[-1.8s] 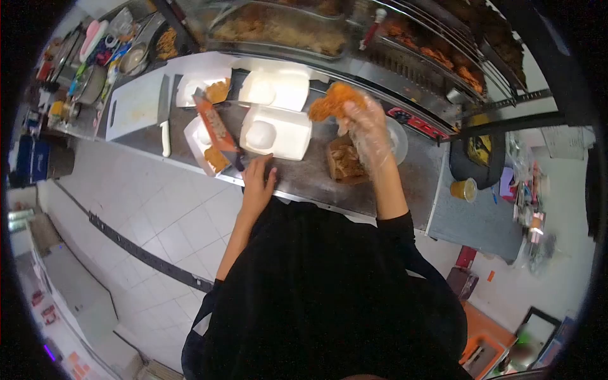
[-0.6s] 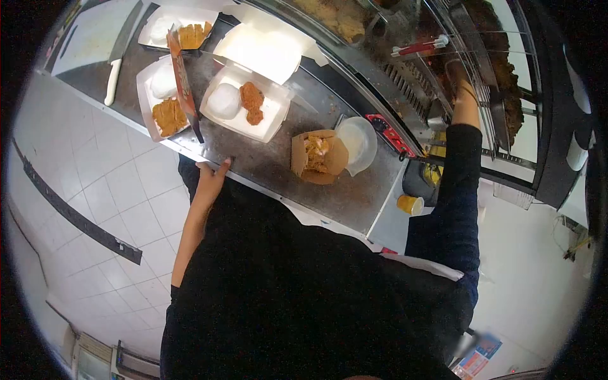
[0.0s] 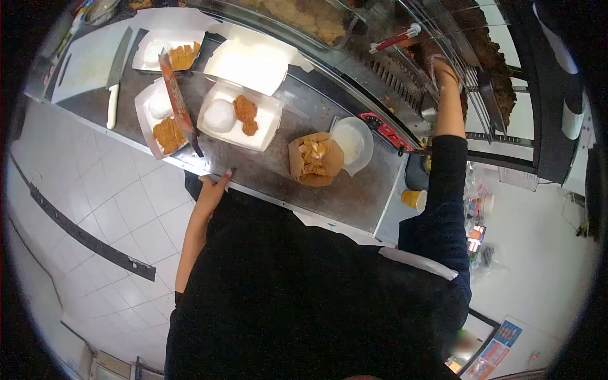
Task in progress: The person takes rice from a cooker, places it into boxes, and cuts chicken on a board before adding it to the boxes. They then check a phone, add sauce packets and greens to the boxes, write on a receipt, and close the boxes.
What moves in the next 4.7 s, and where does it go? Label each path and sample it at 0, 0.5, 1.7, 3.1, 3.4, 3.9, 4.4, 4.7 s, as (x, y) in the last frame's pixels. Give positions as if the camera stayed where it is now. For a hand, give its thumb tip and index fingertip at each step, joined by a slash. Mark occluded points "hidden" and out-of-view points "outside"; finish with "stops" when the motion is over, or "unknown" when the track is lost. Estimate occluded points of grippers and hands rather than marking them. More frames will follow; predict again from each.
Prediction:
fried chicken piece: hidden hidden hidden hidden hidden (462, 116) (432, 126) (300, 71)
left hand: (229, 172)/(208, 175) (229, 172)/(204, 173) (229, 173)/(209, 174) (228, 175)/(220, 187) (230, 174)/(217, 184) (227, 174)/(219, 186) (234, 182)/(226, 187) (270, 130)/(264, 97)

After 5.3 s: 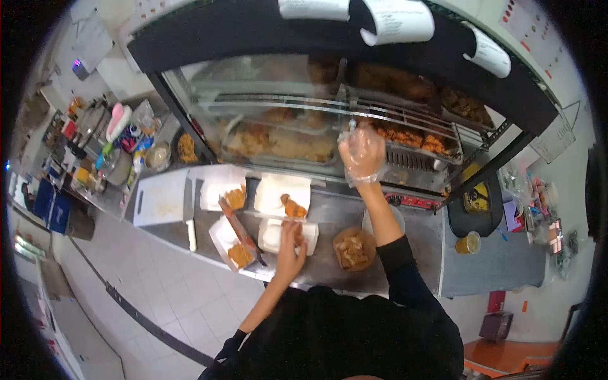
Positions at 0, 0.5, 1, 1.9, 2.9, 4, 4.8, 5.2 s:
white takeaway box with rice: (287, 237) (287, 233) (287, 233) (287, 233) (275, 231) (267, 229) (267, 230) (269, 241)
fried chicken piece: (294, 231) (294, 231) (294, 231) (294, 231) (294, 231) (294, 231) (294, 231) (289, 242)
sliding glass door with red handle: (275, 119) (396, 128) (413, 147) stops
left hand: (304, 241)/(297, 223) (327, 258)/(327, 243) (375, 261)/(384, 256) (123, 188)/(133, 176) (143, 151)/(154, 144) (184, 175)/(187, 169) (229, 189)/(240, 185) (270, 193)/(263, 194)
right hand: (345, 141)/(353, 137) (454, 164)/(459, 164) (464, 168)/(465, 168) (159, 211)/(156, 198) (297, 242)/(295, 242) (296, 247)/(293, 237) (307, 234)/(319, 232) (314, 247)/(316, 250)

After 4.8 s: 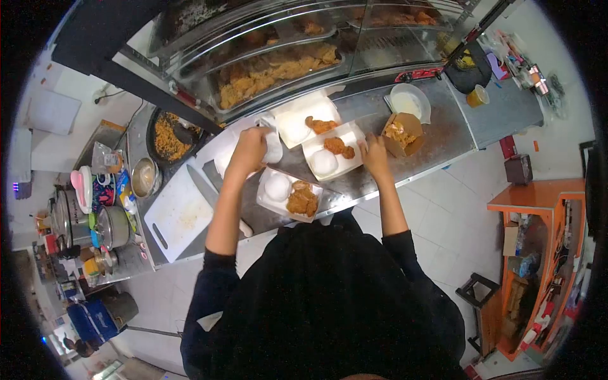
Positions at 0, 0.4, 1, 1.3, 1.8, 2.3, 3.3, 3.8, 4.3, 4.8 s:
white takeaway box with rice: (334, 153) (337, 163) (401, 204) (447, 231) (487, 230) (506, 184) (504, 110) stops
white takeaway box with rice: (307, 119) (307, 121) (324, 107) (363, 106) (478, 158) (493, 112) (501, 87) stops
fried chicken piece: (338, 147) (344, 158) (406, 209) (449, 232) (489, 232) (508, 191) (506, 108) stops
fried chicken piece: (320, 124) (320, 124) (345, 108) (381, 113) (486, 169) (499, 114) (498, 90) stops
large clear bag of greens packets: hidden hidden hidden hidden (491, 38) (491, 38) (491, 38) (487, 38) (467, 36) (464, 37)
left hand: (262, 140)/(270, 129) (289, 126)/(280, 134) (296, 110)/(298, 116) (328, 102)/(328, 111) (470, 144)/(465, 150) (488, 108)/(482, 108) (539, 70)/(531, 49) (537, 73)/(529, 53) stops
right hand: (359, 141)/(366, 134) (370, 150)/(369, 152) (434, 218)/(427, 219) (467, 247)/(456, 247) (501, 246)/(494, 246) (519, 195)/(515, 195) (517, 91)/(516, 95) (501, 41)/(497, 39) (478, 37)/(474, 30) (478, 33)/(472, 30)

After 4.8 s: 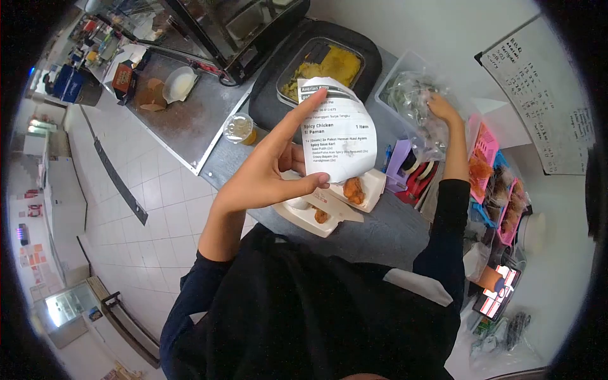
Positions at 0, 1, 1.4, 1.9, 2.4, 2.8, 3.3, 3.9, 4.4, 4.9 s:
white paper receipt: (336, 131) (399, 162) (389, 163) (287, 173) (221, 208) (242, 237) (370, 252) (347, 224) (339, 227) (339, 227)
large clear bag of greens packets: (418, 106) (426, 104) (430, 110) stops
small packet of greens: hidden hidden (439, 154) (392, 182) (344, 182) stops
left hand: (322, 183)/(322, 95) (436, 153)/(431, 140) (429, 150)/(436, 133) (323, 132)/(316, 128) (240, 172)/(234, 166) (255, 220)/(260, 220) (362, 246)/(375, 241) (349, 242)/(344, 226) (387, 260)/(391, 247) (447, 237)/(452, 227)
right hand: (424, 99)/(421, 92) (449, 124)/(451, 110) (467, 162)/(468, 156) (395, 205)/(397, 204) (344, 194)/(352, 190) (294, 232)/(299, 229) (445, 251)/(451, 244) (460, 231)/(461, 227) (469, 261)/(471, 260) (456, 262)/(456, 262)

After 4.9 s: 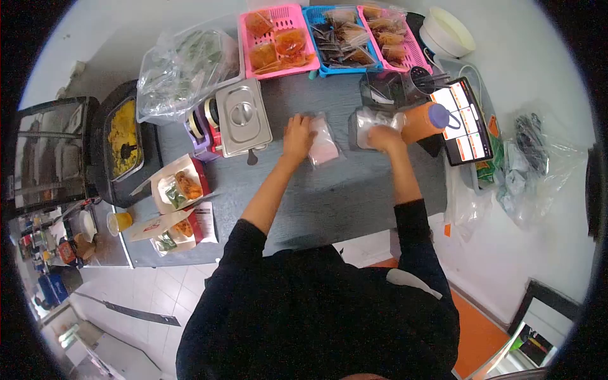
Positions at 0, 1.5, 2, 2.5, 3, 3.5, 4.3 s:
orange sauce packet: hidden hidden hidden (263, 53) (253, 215) (195, 213) (164, 192)
orange sauce packet: hidden hidden hidden hidden hidden (239, 207) (183, 241)
pink pack of small plastic bags: (322, 141) (298, 138) (297, 145) stops
left hand: (315, 133)/(309, 119) (321, 160)/(280, 138) (277, 222)/(257, 210) (274, 215)/(269, 208) (230, 217)/(231, 207) (170, 229)/(168, 225) (115, 229)/(109, 219)
right hand: (371, 140)/(374, 140) (265, 47)/(259, 35) (265, 53)/(264, 49) (264, 43)/(264, 40) (240, 211)/(236, 208) (216, 213)/(218, 209) (149, 260)/(148, 250)

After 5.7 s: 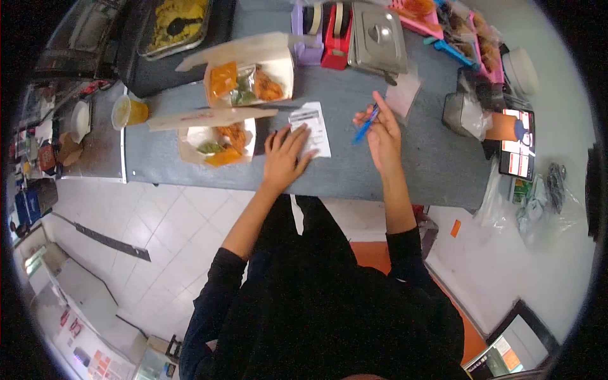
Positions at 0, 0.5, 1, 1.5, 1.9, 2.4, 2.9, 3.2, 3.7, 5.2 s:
white takeaway box with rice: (218, 140) (218, 140) (218, 140) (218, 140) (218, 140) (199, 155) (184, 150) (175, 153) (193, 144) (191, 150)
fried chicken piece: (233, 136) (233, 136) (233, 136) (233, 136) (233, 136) (203, 147) (178, 157) hidden hidden hidden
small packet of greens: (210, 148) (210, 148) (210, 148) (210, 148) (210, 148) (189, 151) (181, 135) (175, 134) hidden hidden
orange sauce packet: (223, 157) (223, 157) (223, 157) (223, 157) (223, 157) (184, 164) (170, 140) (170, 147) hidden hidden
blue pen: (367, 124) (340, 149) (327, 149) (334, 152) (311, 105) (328, 112) stops
left hand: (312, 153)/(306, 131) (316, 155)/(287, 114) (315, 155)/(288, 115) (318, 159)/(289, 115) (304, 152)/(271, 124) (204, 196)/(196, 192) (168, 140)/(167, 126) (132, 161)/(134, 147) (173, 167)/(164, 162) (168, 140)/(166, 127)
right hand: (371, 118)/(372, 97) (324, 149)/(374, 131) (315, 148)/(338, 141) (322, 148)/(343, 142) (320, 143)/(312, 134) (237, 169)/(227, 146) (188, 177)/(184, 158) (192, 152)/(212, 125) (207, 150)/(234, 131) (208, 134)/(217, 125)

